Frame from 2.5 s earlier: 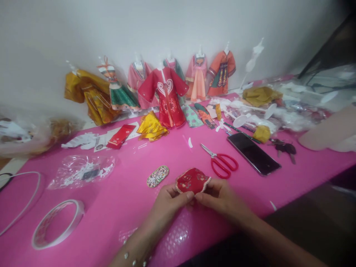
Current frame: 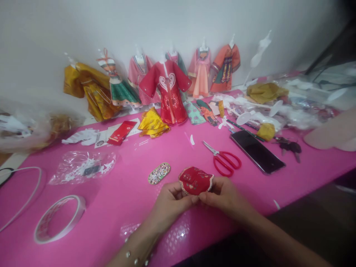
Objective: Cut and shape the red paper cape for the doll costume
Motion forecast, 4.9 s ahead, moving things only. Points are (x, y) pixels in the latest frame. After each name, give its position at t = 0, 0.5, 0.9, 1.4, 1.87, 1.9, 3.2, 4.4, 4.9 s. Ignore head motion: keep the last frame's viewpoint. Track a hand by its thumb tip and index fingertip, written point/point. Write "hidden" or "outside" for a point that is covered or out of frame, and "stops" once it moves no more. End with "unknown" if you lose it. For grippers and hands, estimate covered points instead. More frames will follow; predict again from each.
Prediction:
red paper cape with gold trim: (196, 181) (196, 182) (196, 183) (197, 182) (197, 182) (197, 182) (194, 178) (197, 219) (205, 209)
small white tape backing strip: hidden hidden hidden hidden hidden hidden (203, 195) (206, 203) (217, 210)
left hand: (205, 200)/(204, 193) (206, 199)/(203, 198) (206, 202)/(206, 201) (207, 202)/(204, 203) (208, 200)/(207, 195) (208, 199)/(208, 195) (199, 192)/(199, 193) (186, 211)/(193, 215) (209, 249)/(193, 216)
right hand: (198, 199)/(192, 196) (198, 199)/(192, 198) (198, 200)/(195, 200) (198, 200)/(195, 198) (212, 203)/(212, 208) (211, 203)/(210, 208) (211, 195)/(211, 203) (209, 205)/(213, 204) (225, 212)/(229, 217)

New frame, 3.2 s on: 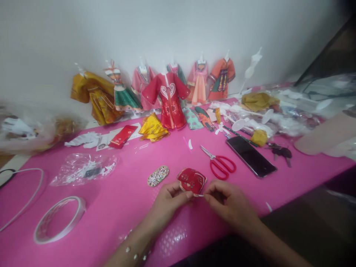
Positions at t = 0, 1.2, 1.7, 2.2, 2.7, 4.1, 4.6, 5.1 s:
red paper cape with gold trim: (192, 181) (194, 221) (202, 212) (204, 202) (205, 204) (202, 193) stops
small white tape backing strip: (199, 196) (202, 201) (211, 208) (201, 187) (199, 194) hidden hidden hidden
left hand: (195, 192)/(196, 194) (183, 209)/(189, 213) (203, 241)/(189, 214) (184, 205)/(183, 190) (190, 199)/(192, 196) unknown
right hand: (207, 196)/(207, 203) (204, 203)/(208, 203) (218, 209)/(223, 215) (208, 187)/(209, 192) (208, 192)/(205, 197) (231, 189)/(233, 195) (273, 181)/(273, 180) (279, 176)/(277, 175)

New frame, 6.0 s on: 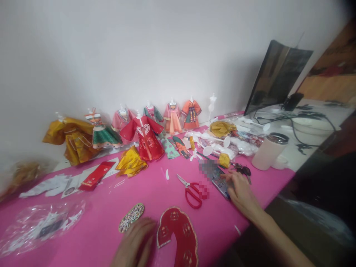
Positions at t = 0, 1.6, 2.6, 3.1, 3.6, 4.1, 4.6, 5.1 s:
right hand: (231, 187)/(225, 182) (227, 179)/(222, 175) (235, 187)/(230, 181) (211, 181)/(216, 168) (208, 176)/(210, 160) stops

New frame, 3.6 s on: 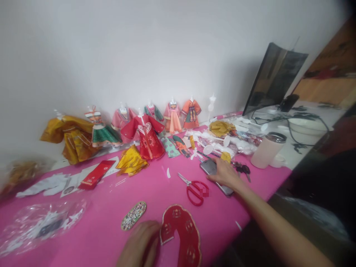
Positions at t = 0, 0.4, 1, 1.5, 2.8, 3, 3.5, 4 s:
red paper cape with gold trim: (184, 228) (184, 228) (184, 228) (184, 228) (182, 237) (181, 240) (179, 233) (177, 228)
right hand: (209, 175)/(211, 159) (209, 176)/(212, 159) (210, 174)/(212, 159) (210, 175)/(212, 160) (189, 226)/(187, 227) (176, 229)/(172, 228) (177, 212)/(165, 208) (177, 204)/(165, 200)

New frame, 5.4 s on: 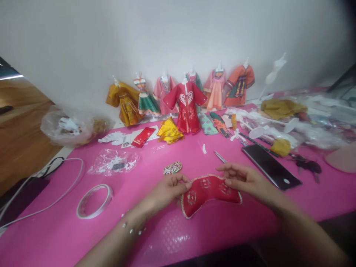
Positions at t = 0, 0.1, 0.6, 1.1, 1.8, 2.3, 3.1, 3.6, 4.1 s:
red paper cape with gold trim: (210, 191) (210, 195) (210, 196) (201, 194) (203, 191) (201, 191) (200, 195) (190, 184) (190, 184)
oval beaded ornament: (172, 169) (172, 169) (172, 169) (172, 169) (172, 169) (172, 169) (173, 168) (175, 171) (187, 177)
left hand: (194, 183)/(190, 189) (192, 180)/(190, 185) (214, 246)/(213, 219) (200, 246)/(202, 222) (196, 230)/(202, 210) (203, 237)/(208, 211) (171, 184)/(175, 175) (171, 176)/(173, 170) (180, 185)/(181, 174)
right hand: (224, 180)/(217, 170) (224, 183)/(218, 175) (228, 185)/(220, 180) (212, 203)/(198, 194) (238, 192)/(225, 188) (242, 194)/(230, 193) (223, 201)/(208, 197) (205, 181)/(194, 175) (196, 181)/(189, 167)

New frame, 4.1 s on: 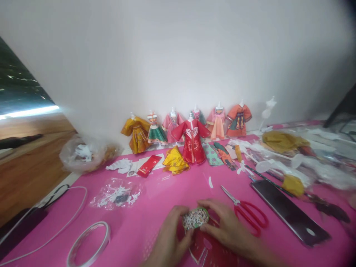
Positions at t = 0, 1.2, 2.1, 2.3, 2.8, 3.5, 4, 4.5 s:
oval beaded ornament: (195, 218) (198, 208) (198, 207) stops
left hand: (188, 228)/(190, 214) (181, 163)/(176, 159) (179, 162)/(175, 159) (173, 160)/(170, 158) (174, 159)/(171, 155) (175, 165)/(178, 158) (186, 207)/(186, 191) (185, 207)/(189, 193)
right hand: (205, 224)/(197, 205) (206, 212)/(200, 202) (209, 214)/(200, 205) (209, 214)/(200, 205) (209, 215)/(201, 206) (205, 215)/(201, 203) (208, 215)/(202, 204) (209, 211)/(202, 201)

